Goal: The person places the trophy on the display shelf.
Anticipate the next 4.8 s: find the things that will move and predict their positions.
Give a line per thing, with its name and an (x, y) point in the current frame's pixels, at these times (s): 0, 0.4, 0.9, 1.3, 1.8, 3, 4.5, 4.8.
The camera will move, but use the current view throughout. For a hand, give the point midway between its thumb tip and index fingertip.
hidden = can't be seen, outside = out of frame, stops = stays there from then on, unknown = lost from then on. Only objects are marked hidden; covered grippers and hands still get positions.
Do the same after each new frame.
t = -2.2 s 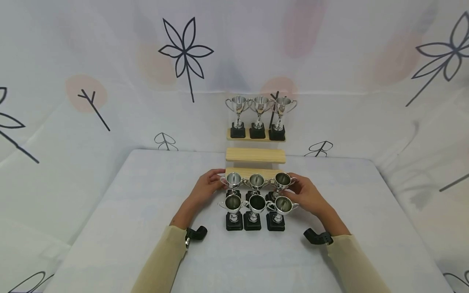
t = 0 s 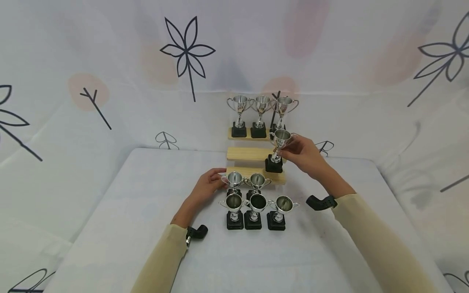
small silver trophy with black base: (278, 150) (269, 145) (259, 142) (250, 140) (243, 139) (238, 138) stops
right hand: (285, 150) (277, 144) (267, 141) (259, 140) (251, 139) (246, 137) (275, 146) (287, 147)

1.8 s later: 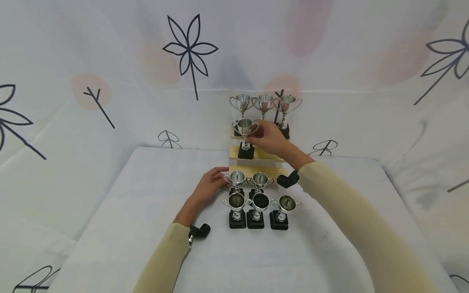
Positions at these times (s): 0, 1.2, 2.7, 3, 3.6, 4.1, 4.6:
right hand: (254, 138) (249, 136) (278, 145) (290, 147) (307, 175) (301, 203) (292, 215)

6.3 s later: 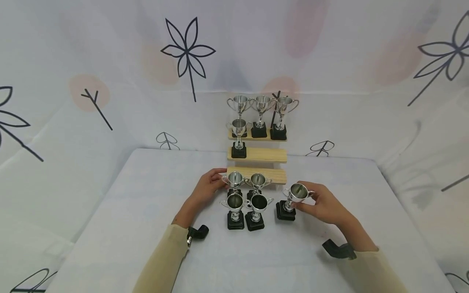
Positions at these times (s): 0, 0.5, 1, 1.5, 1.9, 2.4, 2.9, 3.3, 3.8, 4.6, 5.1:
small silver trophy with black base: (292, 201) (292, 191) (290, 178) (286, 164) (280, 151) (270, 142) (265, 141) (262, 142) (261, 141) stops
right hand: (297, 200) (298, 190) (296, 178) (291, 166) (286, 152) (277, 143) (271, 142) (270, 143) (268, 142) stops

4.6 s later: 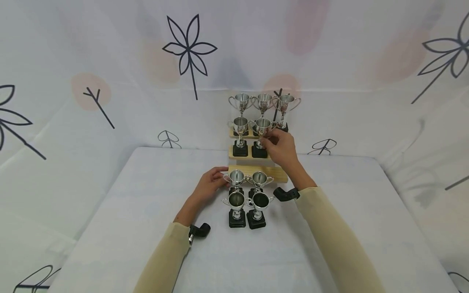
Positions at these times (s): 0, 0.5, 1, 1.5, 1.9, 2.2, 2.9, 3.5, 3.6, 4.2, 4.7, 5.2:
right hand: (268, 139) (267, 138) (267, 138) (276, 139) (281, 147) (280, 158) (274, 179) (264, 188) stops

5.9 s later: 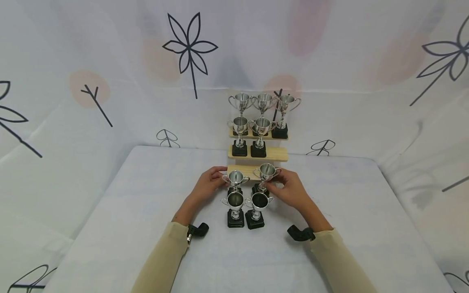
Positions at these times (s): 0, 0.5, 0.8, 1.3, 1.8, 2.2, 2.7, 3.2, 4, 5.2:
small silver trophy with black base: (264, 181) (271, 176) (275, 172) (280, 166) (283, 160) (284, 152) (283, 145) (283, 143) (282, 141) (281, 139)
right hand: (270, 181) (277, 177) (282, 172) (287, 166) (290, 161) (292, 154) (292, 147) (290, 144) (289, 142) (292, 138)

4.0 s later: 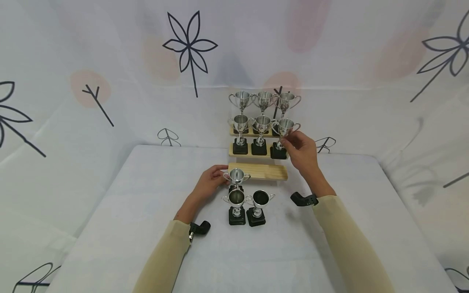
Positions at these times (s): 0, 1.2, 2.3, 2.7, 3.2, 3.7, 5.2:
small silver trophy with black base: (259, 208) (259, 208) (259, 208) (259, 208) (259, 208) (259, 209) (264, 200)
right hand: (289, 139) (293, 136) (286, 169) (275, 189) (266, 207) (263, 210) (269, 200)

